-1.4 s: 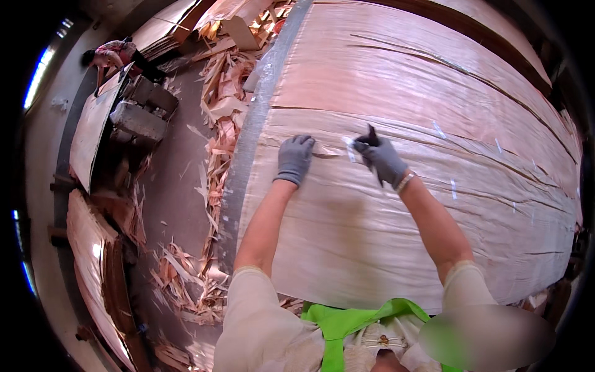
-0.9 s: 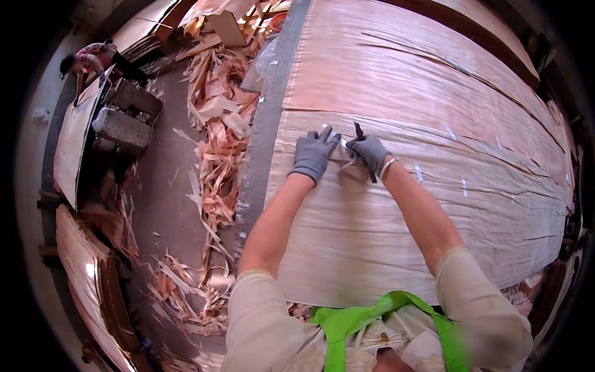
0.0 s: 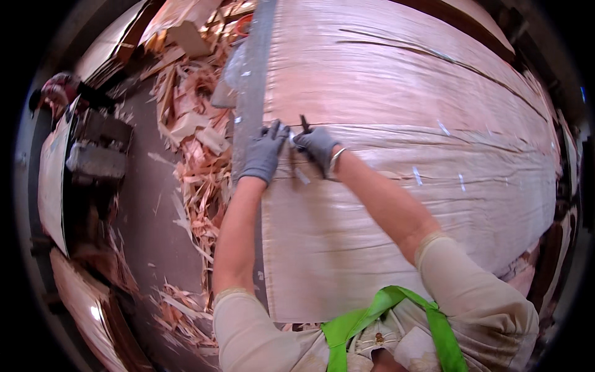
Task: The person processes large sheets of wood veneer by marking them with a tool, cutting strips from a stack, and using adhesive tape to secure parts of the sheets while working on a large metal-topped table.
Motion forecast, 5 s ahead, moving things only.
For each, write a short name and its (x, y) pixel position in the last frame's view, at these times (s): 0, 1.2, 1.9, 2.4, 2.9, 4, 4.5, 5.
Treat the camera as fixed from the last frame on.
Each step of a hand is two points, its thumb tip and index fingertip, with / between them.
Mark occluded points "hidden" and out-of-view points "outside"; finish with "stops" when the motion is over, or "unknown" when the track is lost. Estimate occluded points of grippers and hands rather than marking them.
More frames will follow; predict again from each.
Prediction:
black utility knife: (307, 129) (386, 159) (387, 133) (447, 227) (465, 323) (500, 317) (520, 300) (527, 282)
white tape strip: (287, 135) (279, 125) (279, 125) (279, 125) hidden hidden hidden hidden
white tape strip: hidden (362, 126) (375, 127) (375, 127) (375, 127) hidden hidden hidden
left hand: (275, 144)/(288, 127) (355, 136)/(371, 124) (377, 159)/(386, 139) (367, 159)/(372, 148) (455, 258)/(464, 243) (537, 238)/(540, 235) (535, 221)/(538, 212) (536, 225)/(540, 216)
right hand: (292, 140)/(294, 145) (386, 164)/(384, 162) (381, 141)/(385, 142) (444, 232)/(442, 230) (464, 323)/(460, 325) (501, 314)/(499, 315) (521, 298)/(519, 299) (527, 281)/(525, 282)

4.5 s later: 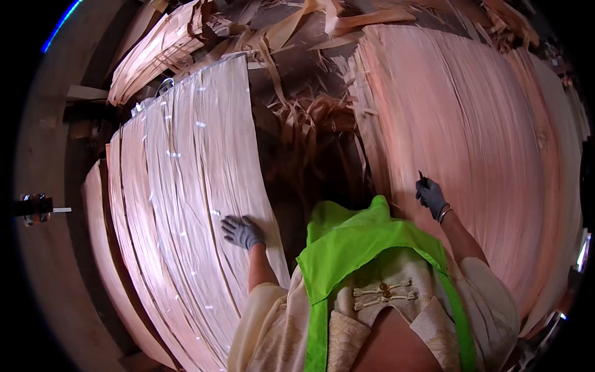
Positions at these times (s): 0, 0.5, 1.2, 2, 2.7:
black utility knife: (423, 180) (386, 122) (365, 115) (369, 100) (401, 73)
left hand: (242, 217)/(225, 217) (248, 221)/(229, 219) (249, 222)/(229, 219) (247, 221)/(229, 219) (226, 125)/(211, 128)
right hand: (417, 182)/(417, 186) (382, 128)/(384, 130) (364, 120)/(367, 121) (369, 104)/(370, 104) (396, 78)/(398, 79)

